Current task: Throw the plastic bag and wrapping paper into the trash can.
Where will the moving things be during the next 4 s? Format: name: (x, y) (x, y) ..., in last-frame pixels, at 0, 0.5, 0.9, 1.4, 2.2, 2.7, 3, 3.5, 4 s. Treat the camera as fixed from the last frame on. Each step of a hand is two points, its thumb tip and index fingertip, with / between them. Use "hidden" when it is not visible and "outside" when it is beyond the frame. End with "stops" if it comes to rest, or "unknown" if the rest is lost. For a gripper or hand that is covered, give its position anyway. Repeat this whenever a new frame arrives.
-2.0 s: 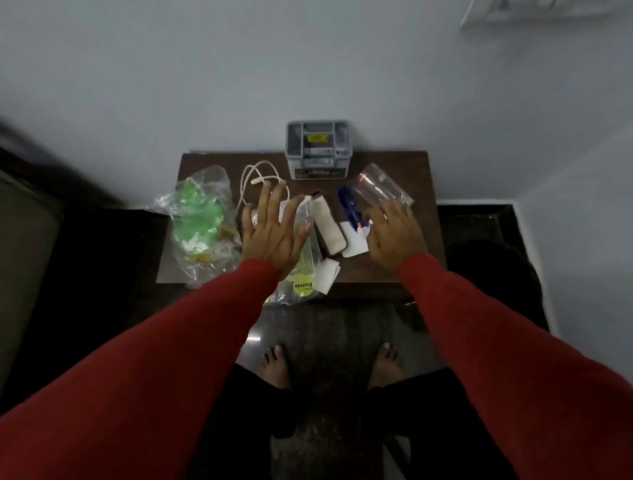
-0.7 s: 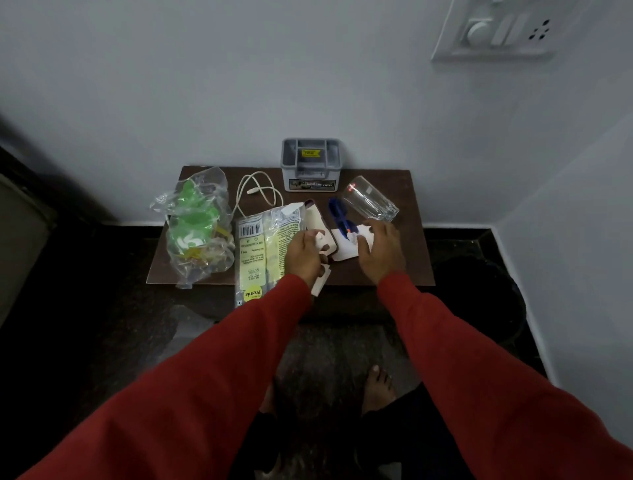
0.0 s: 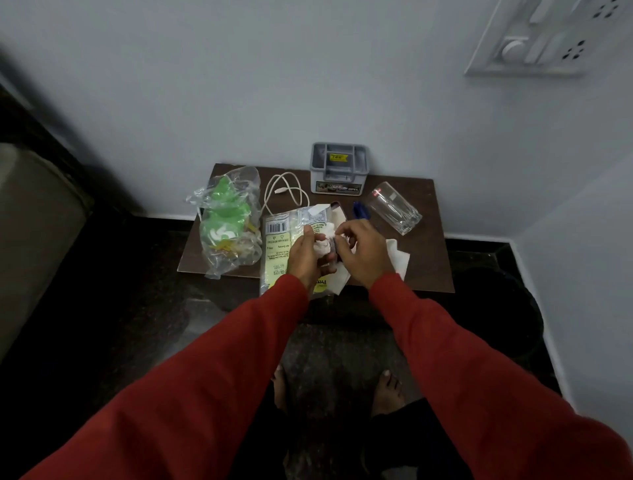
clear and green plastic bag: (229, 220) (229, 220) (229, 220) (229, 220) (229, 220) (218, 217) (220, 213) (262, 202) (465, 242)
yellow printed plastic wrapper: (289, 244) (289, 244) (295, 250) (299, 248) (246, 268) (156, 274) (152, 280) (225, 249) (456, 311)
small crumpled white paper: (321, 246) (318, 251) (265, 261) (247, 277) hidden hidden hidden hidden hidden
left hand: (308, 226)/(326, 239) (313, 241)/(315, 239) (267, 253)/(270, 251) (241, 249)/(246, 266) (250, 232)/(262, 236) (147, 256)/(148, 252) (134, 252)/(150, 252) (207, 212)/(224, 214) (434, 246)/(457, 262)
right hand: (339, 239)/(338, 237) (336, 243)/(328, 242) (297, 265)/(331, 237) (322, 253)/(334, 231) (259, 255)/(250, 251) (199, 244)/(232, 178) (230, 225)/(228, 199) (291, 201)/(284, 198) (476, 272)/(492, 239)

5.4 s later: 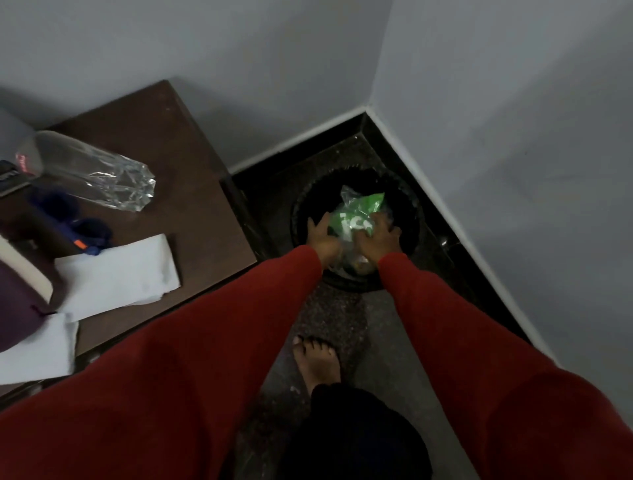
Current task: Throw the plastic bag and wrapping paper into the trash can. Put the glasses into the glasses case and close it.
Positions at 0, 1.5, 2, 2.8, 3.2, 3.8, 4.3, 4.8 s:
clear and green plastic bag: (358, 218) (336, 244) stops
blue glasses: (69, 220) (69, 220) (69, 220) (69, 220) (69, 220) (59, 218) outside outside
left hand: (339, 242)/(325, 214) outside outside outside outside outside outside outside
right hand: (358, 231)/(373, 215) (39, 382)/(10, 384) outside (39, 282)/(49, 260) outside (43, 242)/(78, 235) outside outside

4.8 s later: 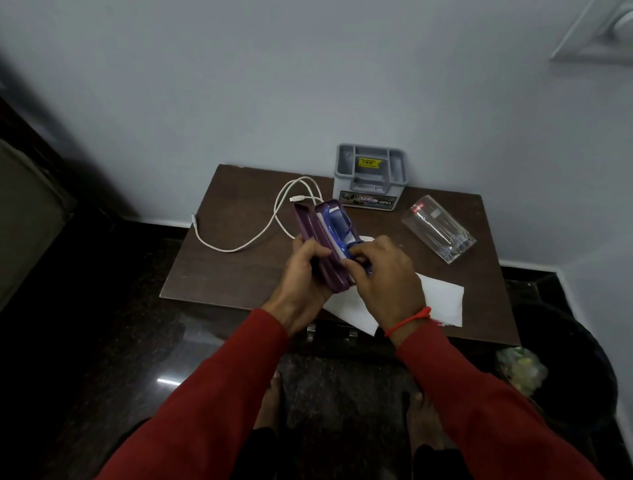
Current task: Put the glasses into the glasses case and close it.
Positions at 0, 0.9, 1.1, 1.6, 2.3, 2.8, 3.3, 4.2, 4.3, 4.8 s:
purple glasses case: (329, 243) (331, 244) (329, 244) (336, 244) (318, 248) (314, 249) (314, 250) (372, 220) stops
left hand: (329, 256)/(333, 232) (329, 235)/(338, 228) (326, 232)/(337, 229) (331, 235)/(338, 229) (343, 241)/(324, 234) (347, 245)/(323, 233) (348, 244)/(324, 237) (314, 229)/(319, 235) (307, 230)/(315, 235) (300, 228)/(322, 237)
right hand: (345, 258)/(349, 254) (353, 253)/(350, 236) (354, 254)/(350, 240) (356, 245)/(356, 228) (344, 249)/(333, 249) (327, 275)/(332, 255) (329, 276)/(333, 258) (400, 220)/(415, 222) (399, 220)/(412, 222) (392, 227)/(395, 222)

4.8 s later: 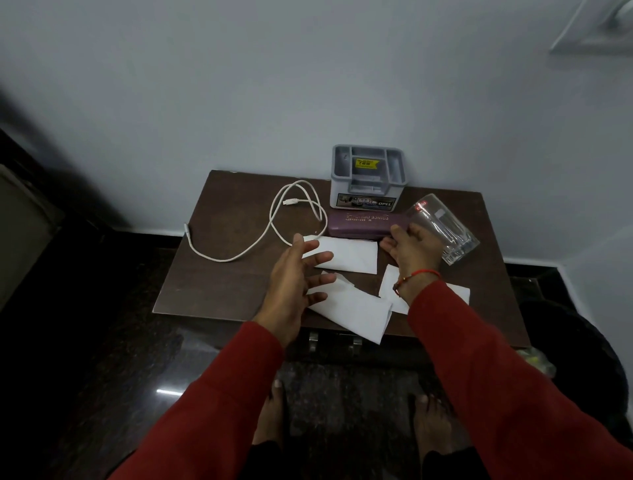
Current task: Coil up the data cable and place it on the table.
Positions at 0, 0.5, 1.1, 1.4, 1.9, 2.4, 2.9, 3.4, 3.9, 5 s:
white data cable: (277, 216) (277, 216) (278, 204) (253, 209) (353, 257) (399, 316) outside outside hidden hidden
left hand: (298, 234)/(321, 243) (292, 231)/(312, 239) (231, 244)/(235, 219) (228, 206)/(241, 225) (223, 62)/(252, 5) (409, 39)/(362, 142) unknown
right hand: (393, 229)/(395, 224) (388, 230)/(396, 213) (275, 232)/(270, 228) (246, 148)/(234, 144) (269, 111)/(277, 143) (364, 149)/(371, 164) (605, 149)/(610, 244) (542, 321)/(532, 322) outside unknown

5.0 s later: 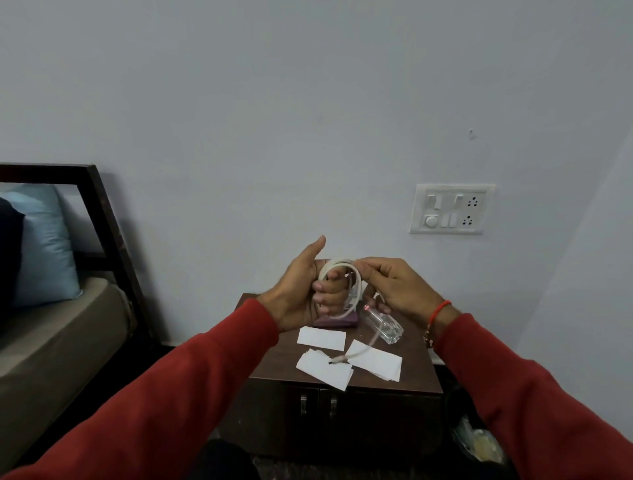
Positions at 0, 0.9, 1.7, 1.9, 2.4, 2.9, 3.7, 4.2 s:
white data cable: (341, 289) (331, 271) (334, 274) (338, 274) (348, 324) (346, 346) (338, 350) (327, 348)
left hand: (329, 238)/(331, 277) (309, 253)/(322, 258) (313, 267)/(331, 267) (329, 287)/(334, 284) (341, 320)/(355, 314) (328, 339)/(334, 333) (326, 342)/(330, 335) (318, 332)/(322, 332)
right hand: (353, 263)/(341, 273) (348, 292)/(339, 304) (340, 300)/(327, 301) (332, 295)/(324, 306) (360, 301)/(348, 304) (357, 328)/(347, 331) (350, 334)/(341, 337) (338, 340)/(331, 335)

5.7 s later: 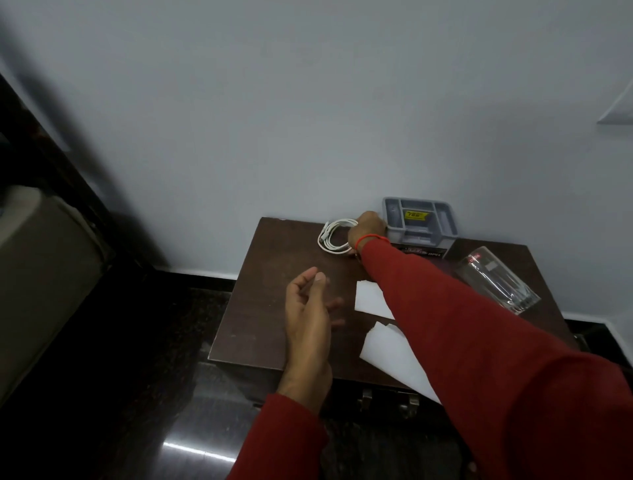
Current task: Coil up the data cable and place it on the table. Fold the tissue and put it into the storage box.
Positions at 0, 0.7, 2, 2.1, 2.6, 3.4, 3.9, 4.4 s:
white folded tissue: (398, 359) (398, 359) (384, 349) (383, 348) (414, 308) (361, 305) (386, 321) (347, 313)
white folded tissue: (535, 376) (535, 376) (535, 376) (535, 376) (535, 376) (473, 345) (416, 325) (370, 318)
white folded tissue: (373, 299) (373, 299) (373, 299) (373, 299) (373, 299) (373, 299) (385, 300) (396, 301)
left hand: (318, 273)/(317, 265) (329, 274)/(335, 267) (384, 304)/(387, 289) (399, 310)/(403, 295) (393, 281)/(412, 299) (364, 296)/(366, 289) (379, 286)/(392, 288) (352, 296)/(346, 288)
right hand: (353, 230)/(357, 226) (347, 232)/(353, 228) (416, 396)/(403, 348) (421, 378)/(409, 355) (452, 318)/(449, 315) (491, 341)/(480, 326) (419, 320)/(424, 294) (413, 306)/(410, 285)

